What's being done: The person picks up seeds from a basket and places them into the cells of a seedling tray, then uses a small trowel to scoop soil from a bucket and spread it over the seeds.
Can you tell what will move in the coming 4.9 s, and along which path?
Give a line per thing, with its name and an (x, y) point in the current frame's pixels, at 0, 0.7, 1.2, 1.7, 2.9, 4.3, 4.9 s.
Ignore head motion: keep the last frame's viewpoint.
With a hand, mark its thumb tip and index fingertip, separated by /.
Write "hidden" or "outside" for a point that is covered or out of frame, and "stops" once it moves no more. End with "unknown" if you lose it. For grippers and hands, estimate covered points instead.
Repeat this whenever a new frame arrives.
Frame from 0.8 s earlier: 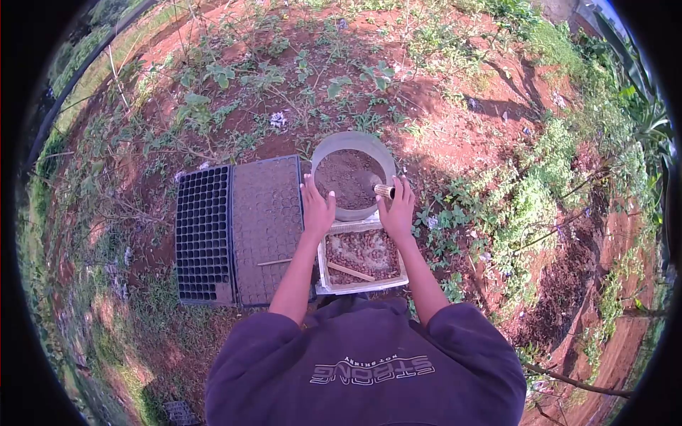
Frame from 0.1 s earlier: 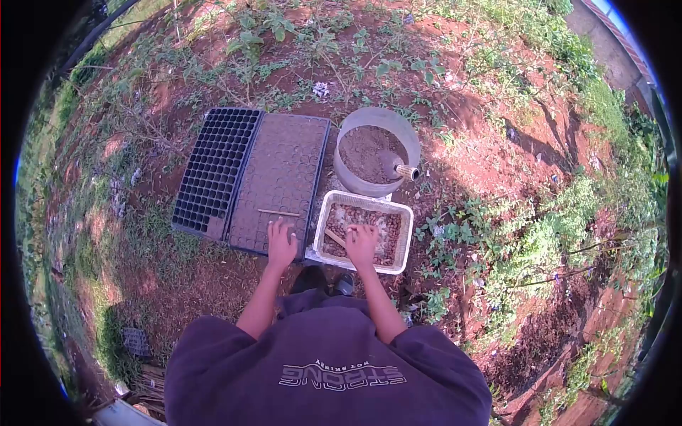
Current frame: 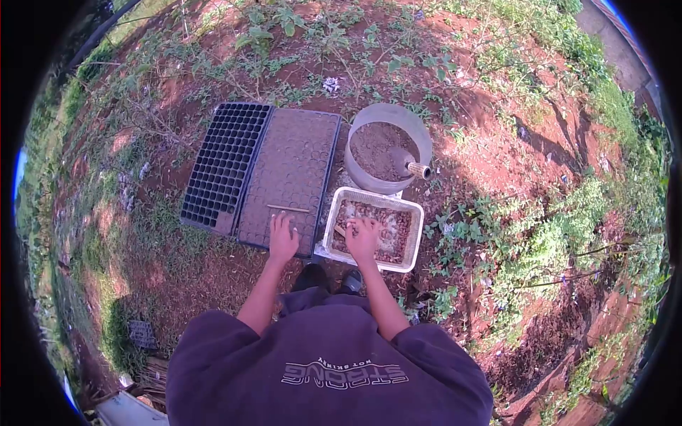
thin wooden stick: (288, 209) (286, 207) (282, 211) (272, 242) (217, 241) (219, 230) (221, 230)
left hand: (294, 231)/(291, 217) (269, 219)/(272, 204) (264, 212)/(267, 204) (253, 240)/(255, 233) (204, 240)/(204, 225) (205, 230)/(210, 216) (204, 228)/(211, 217)
right hand: (349, 225)/(349, 222) (306, 213)/(306, 210) (299, 218)/(299, 215) (289, 245)/(291, 239) (217, 242)/(220, 239) (220, 232)/(223, 227) (221, 230)/(223, 226)

